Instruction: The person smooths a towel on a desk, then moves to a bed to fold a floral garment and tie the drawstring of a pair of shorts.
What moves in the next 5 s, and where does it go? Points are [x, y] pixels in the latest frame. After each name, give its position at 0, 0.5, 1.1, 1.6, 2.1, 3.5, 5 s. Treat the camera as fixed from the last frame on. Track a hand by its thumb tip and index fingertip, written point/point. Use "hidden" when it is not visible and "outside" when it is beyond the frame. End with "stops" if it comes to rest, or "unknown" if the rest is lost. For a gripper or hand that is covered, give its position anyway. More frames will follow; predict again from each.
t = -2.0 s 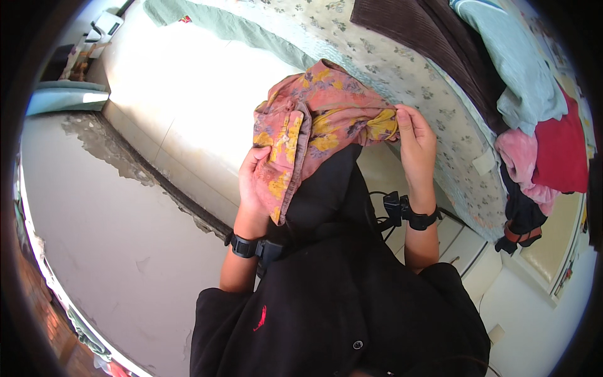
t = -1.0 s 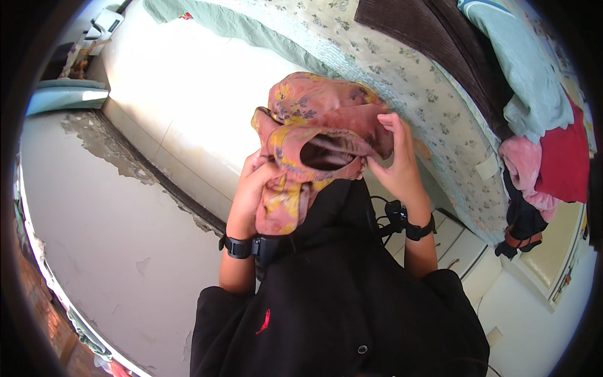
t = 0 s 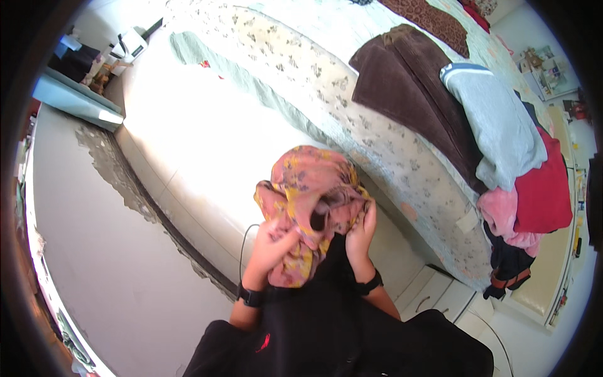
pink floral garment: [306, 200] [309, 201] [311, 203] [291, 193] [267, 204] [320, 225] [308, 224]
left hand: [302, 233]/[305, 231] [313, 249]/[303, 253] [305, 215]/[298, 232] [300, 237]/[274, 205] [307, 202]/[296, 167] [278, 240]/[284, 221] [289, 234]/[288, 217]
right hand: [361, 205]/[361, 194] [355, 210]/[353, 201] [362, 230]/[392, 187] [317, 152]/[312, 124] [176, 284]/[138, 282] [394, 249]/[388, 232] [341, 197]/[346, 187]

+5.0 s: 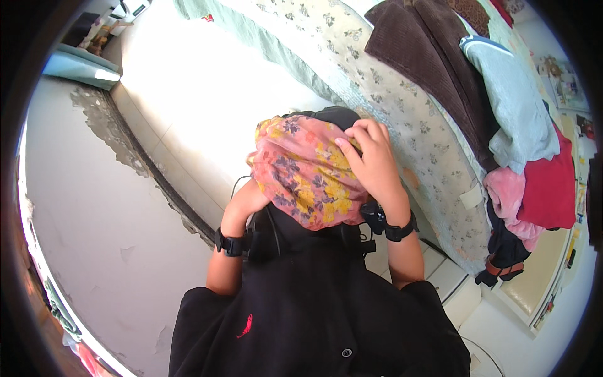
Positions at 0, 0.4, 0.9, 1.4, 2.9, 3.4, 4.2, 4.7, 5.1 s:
pink floral garment: [306, 170] [301, 156] [325, 169] [318, 168] [347, 133] [337, 160] [322, 165] [319, 135] [342, 129]
left hand: [284, 180]/[285, 163] [251, 174]/[266, 163] [267, 171]/[291, 197] [298, 216]/[308, 189] [311, 216]/[328, 193] [311, 198]/[316, 182] [235, 136]/[251, 127] [322, 181]/[309, 128] [291, 162]/[309, 131]
right hand: [345, 143]/[351, 133] [420, 151]/[398, 150] [411, 140]/[389, 140] [373, 158]/[366, 150] [394, 220]/[394, 207] [403, 191]/[411, 177] [394, 179]/[407, 146] [350, 161]/[342, 126] [367, 154]/[364, 139]

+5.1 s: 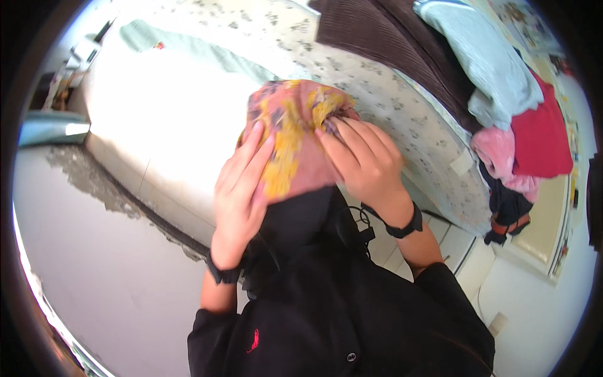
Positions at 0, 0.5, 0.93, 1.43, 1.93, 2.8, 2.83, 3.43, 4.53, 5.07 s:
pink floral garment: [297, 134] [286, 166] [278, 171] [286, 179] [286, 175] [282, 174] [283, 174] [296, 171] [269, 160] [271, 136]
left hand: [255, 183]/[261, 148] [253, 182]/[254, 161] [244, 173]/[239, 156] [257, 210]/[243, 157] [230, 188]/[226, 156] [223, 181]/[187, 144] [232, 182]/[197, 143] [291, 183]/[253, 138] [220, 158]/[237, 129] [246, 140]/[235, 113]
right hand: [332, 151]/[322, 137] [302, 193]/[313, 176] [304, 188]/[321, 145] [326, 151]/[332, 152] [336, 196]/[339, 148] [350, 158]/[346, 141] [350, 158]/[347, 140] [340, 156]/[335, 145] [302, 164]/[302, 133] [304, 128]/[309, 109]

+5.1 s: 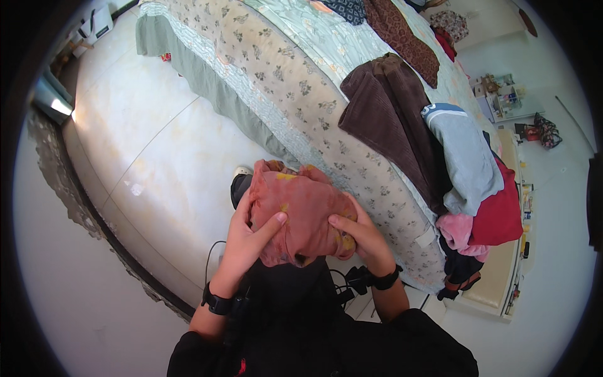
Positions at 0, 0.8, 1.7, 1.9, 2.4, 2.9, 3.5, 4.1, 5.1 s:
pink floral garment: [301, 213] [359, 51] [359, 51] [359, 51] [359, 51] [359, 51] [359, 51] hidden hidden
gray drawstring shorts with blue stripes: [465, 156] [465, 156] [462, 198] [358, 229] [338, 269] [324, 252] [302, 260] [321, 256] [304, 252]
left hand: [283, 213]/[270, 180] [331, 115]/[321, 90] [380, 257]/[389, 236] [319, 239]/[330, 212] [229, 200]/[246, 192] [303, 230]/[289, 215] [240, 258]/[229, 239] [313, 284]/[308, 269] [323, 271]/[335, 262]
right hand: [331, 213]/[330, 193] [446, 150]/[456, 138] [495, 240]/[499, 224] [423, 216]/[431, 199] [367, 288]/[361, 293] [340, 277]/[340, 243] [325, 276]/[334, 265] [349, 269]/[354, 265] [325, 284]/[336, 284]

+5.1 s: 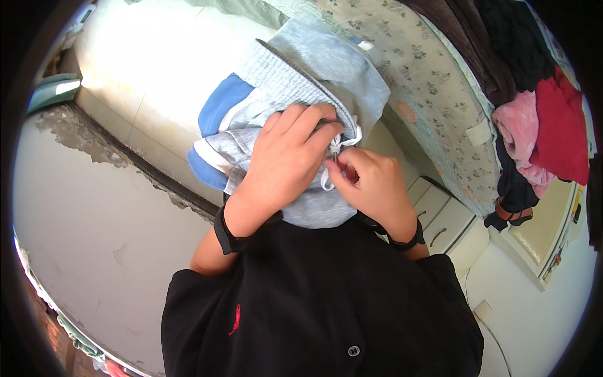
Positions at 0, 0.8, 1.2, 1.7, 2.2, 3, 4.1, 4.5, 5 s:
gray drawstring shorts with blue stripes: [292, 111] [290, 115] [291, 117] [289, 116] [289, 119] [294, 124] [286, 133] [291, 115] [210, 175]
left hand: [324, 141]/[339, 126] [320, 141]/[343, 129] [325, 143]/[342, 134] [328, 139]/[340, 132] [320, 129]/[337, 121] [237, 137]/[256, 130] [288, 124]/[253, 122] [294, 130]/[258, 137] [239, 161]/[234, 161]
right hand: [331, 163]/[347, 165] [394, 256]/[405, 240] [413, 285]/[420, 267] [428, 319]/[425, 307] [379, 277]/[372, 260] [344, 174]/[355, 150] [301, 92]/[289, 84] [297, 93]/[283, 74] [231, 158]/[237, 148]

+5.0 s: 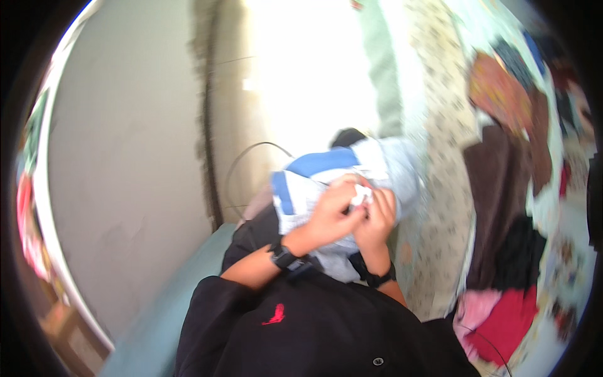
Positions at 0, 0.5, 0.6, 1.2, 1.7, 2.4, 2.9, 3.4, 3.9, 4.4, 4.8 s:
gray drawstring shorts with blue stripes: [344, 188] [361, 198] [358, 191] [362, 208] [366, 205] [368, 203] [356, 213] [370, 209] [374, 204] [375, 197] [373, 211]
teal curtain: [165, 316] [165, 316] [165, 316] outside outside [110, 128] [170, 59] [192, 87] [296, 8] [349, 3] [500, 158]
left hand: [372, 206]/[373, 204] [325, 189]/[323, 165] [263, 198]/[253, 167] [164, 312]/[146, 304] [203, 277]/[204, 278] [445, 68]/[441, 70] [385, 62]/[375, 61] [430, 116]/[431, 119] [456, 77]/[450, 73] [472, 69]/[463, 61] [481, 204]/[488, 200]
right hand: [368, 198]/[374, 197] [352, 188]/[352, 178] [352, 184]/[349, 173] [373, 195]/[367, 184] [372, 198]/[362, 188] [352, 206]/[350, 196] [353, 200]/[354, 193] [352, 209]/[355, 201] [345, 215]/[351, 206] [346, 215]/[351, 203] [338, 207]/[342, 198]

